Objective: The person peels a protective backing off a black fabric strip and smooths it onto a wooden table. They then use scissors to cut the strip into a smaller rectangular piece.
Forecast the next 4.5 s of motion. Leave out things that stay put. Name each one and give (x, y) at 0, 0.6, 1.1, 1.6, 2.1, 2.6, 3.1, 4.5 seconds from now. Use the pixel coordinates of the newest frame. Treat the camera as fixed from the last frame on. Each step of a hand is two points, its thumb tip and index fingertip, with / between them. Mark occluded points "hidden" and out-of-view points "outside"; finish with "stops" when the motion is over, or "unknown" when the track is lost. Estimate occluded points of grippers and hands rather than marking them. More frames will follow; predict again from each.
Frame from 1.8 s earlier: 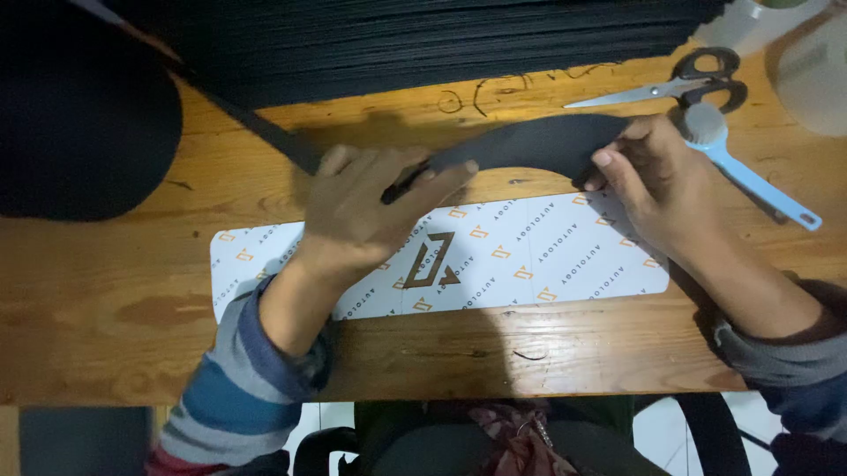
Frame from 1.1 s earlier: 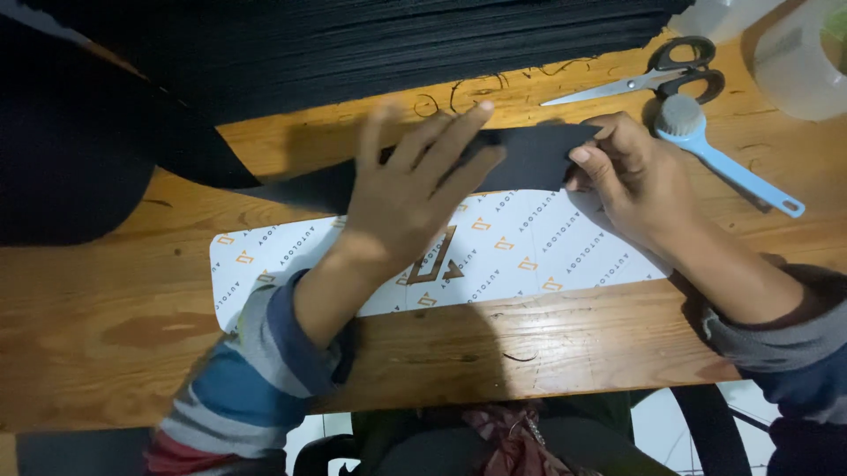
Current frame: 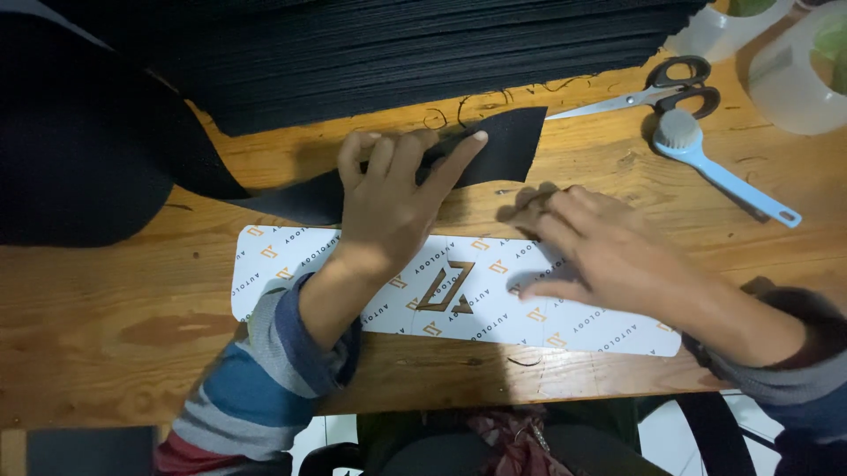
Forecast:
black panel with logo cutout and white printed backing: (453, 290) (451, 314) (462, 280) (469, 221) (473, 239) (458, 211) (403, 172) (400, 180)
long black fabric strip: (430, 161) (418, 193) (483, 223) (476, 187) (486, 207) (464, 178) (448, 138) (441, 121)
left hand: (432, 154)/(478, 138) (463, 187)/(507, 172) (515, 254)/(494, 220) (483, 202)/(462, 196) (483, 235)/(487, 224) (454, 194)/(443, 192) (376, 146)/(365, 149) (380, 172)/(385, 135)
right hand: (519, 299)/(508, 213) (512, 300)/(512, 279) (551, 269)/(566, 268) (576, 245)/(592, 172) (570, 246)/(582, 188) (633, 182)/(627, 186) (662, 149)/(644, 147) (619, 192)/(594, 189)

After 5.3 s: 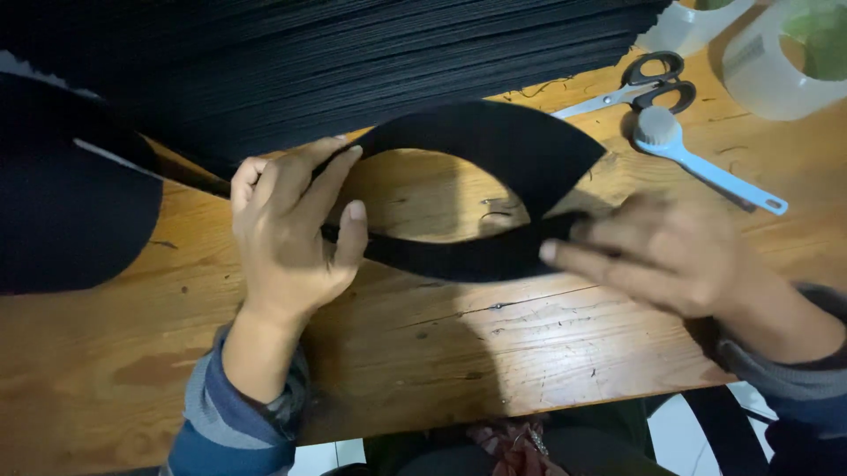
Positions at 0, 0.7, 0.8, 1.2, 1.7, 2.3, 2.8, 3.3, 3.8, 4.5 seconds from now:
black panel with logo cutout and white printed backing: (377, 249) (372, 290) (365, 289) (362, 280) (361, 264) (390, 208) (377, 195) (375, 186) (357, 178) (377, 179)
long black fabric strip: (410, 130) (392, 176) (392, 179) (389, 142) (404, 160) (429, 176) (434, 168) (422, 171) (375, 151) (400, 133)
left hand: (353, 196)/(356, 153) (355, 234)/(331, 209) (352, 247)/(325, 219) (335, 211)/(352, 163) (335, 182)/(372, 165) (372, 190)/(359, 205) (335, 184)/(359, 195) (356, 187)/(349, 162) (216, 151)/(201, 146) (67, 148)/(34, 116)
right hand: (575, 257)/(556, 243) (538, 320)/(531, 303) (535, 319)/(500, 252) (522, 342)/(481, 254) (541, 277)/(526, 221) (576, 210)/(595, 163) (586, 194)/(588, 180) (592, 176)/(629, 125) (604, 166)/(623, 145) (635, 130)/(663, 117)

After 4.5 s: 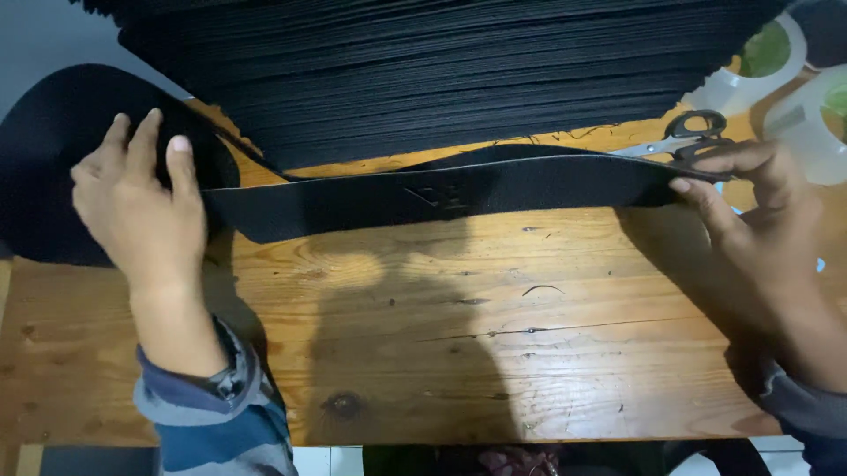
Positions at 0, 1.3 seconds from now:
black panel with logo cutout and white printed backing: (437, 196) (491, 181)
long black fabric strip: (463, 157) (504, 145)
left hand: (176, 139)/(154, 109) (266, 177)/(247, 179)
right hand: (679, 178)/(707, 169) (743, 165)/(760, 148)

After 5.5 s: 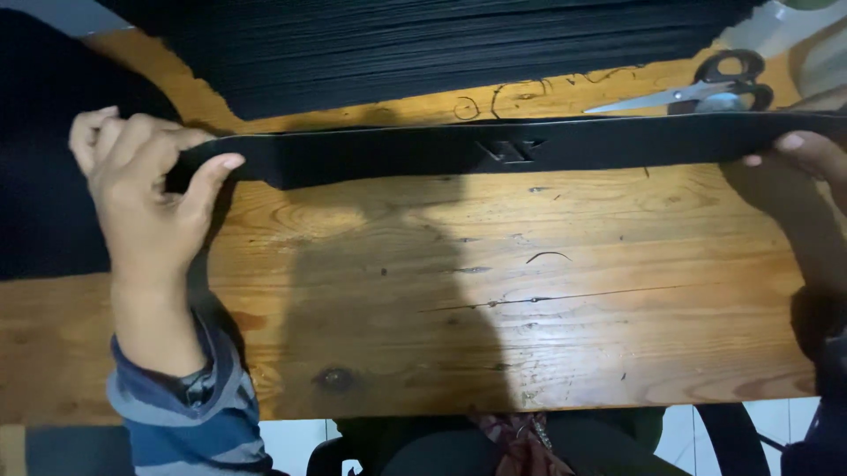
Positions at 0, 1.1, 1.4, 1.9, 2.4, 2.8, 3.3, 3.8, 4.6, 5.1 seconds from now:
black panel with logo cutout and white printed backing: (503, 149) (497, 149) (496, 149) (494, 148) (493, 138) (493, 142) (490, 138) (483, 150) (481, 160) (478, 159)
long black fabric strip: (490, 124) (506, 118) (508, 118) hidden hidden hidden hidden hidden hidden hidden
left hand: (244, 149)/(215, 151) (227, 145)/(196, 149) (223, 144)/(196, 143) (216, 141)/(195, 141) (212, 138)/(193, 132) (207, 135)/(192, 126) (205, 134)/(191, 130) (193, 129)/(182, 121) (188, 129)/(180, 119) (185, 134)/(181, 119)
right hand: (753, 196)/(794, 145) (768, 141)/(796, 154) (765, 142)/(775, 147) (757, 142)/(764, 151) (761, 137)/(778, 122) (757, 137)/(766, 159) (767, 139)/(785, 160) (756, 155)/(767, 171) (757, 157)/(765, 188) (752, 157)/(759, 183)

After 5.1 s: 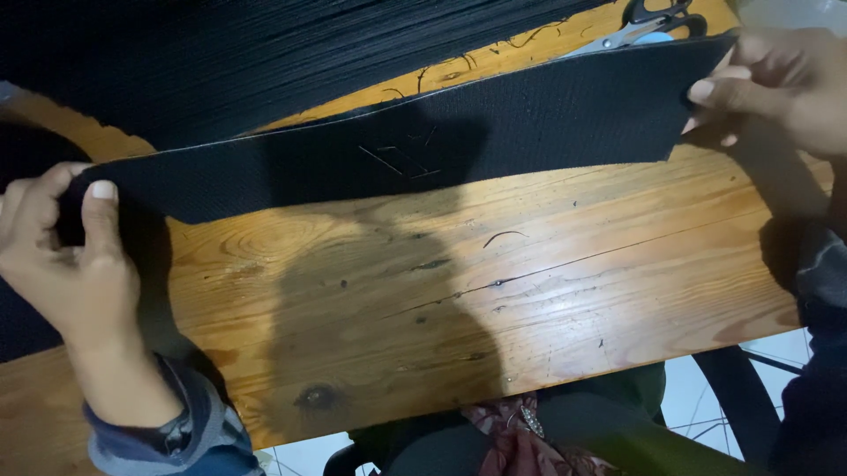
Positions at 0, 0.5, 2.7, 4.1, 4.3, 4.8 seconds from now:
black panel with logo cutout and white printed backing: (405, 148) (407, 150) (473, 163) (453, 185) stops
left hand: (97, 183)/(88, 169) (98, 182)/(89, 168) (242, 191)/(242, 171) (224, 201)/(223, 180) stops
right hand: (691, 89)/(703, 115) (695, 92)/(704, 108) (749, 86)/(756, 83) (712, 124)/(727, 141) stops

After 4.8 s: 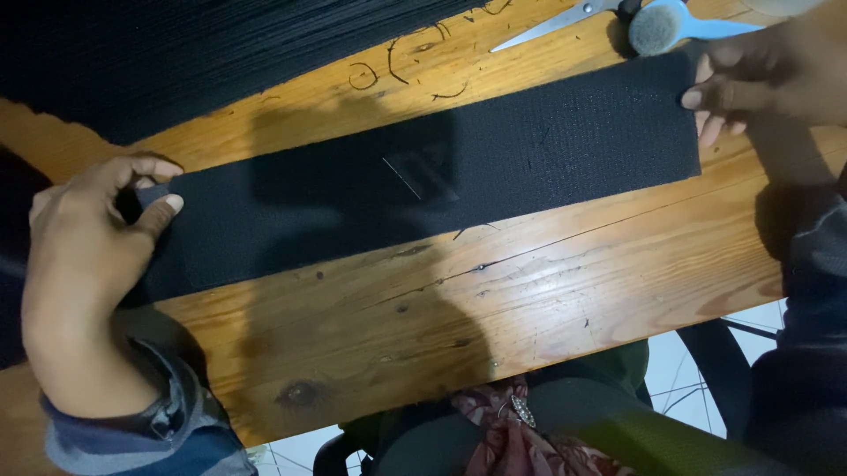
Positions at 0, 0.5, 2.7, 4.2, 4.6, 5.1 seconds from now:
black panel with logo cutout and white printed backing: (423, 176) (424, 180) (420, 183) (422, 187) stops
left hand: (172, 203)/(171, 174) (173, 202)/(171, 177) (175, 208)/(173, 187) (177, 210)/(185, 187) stops

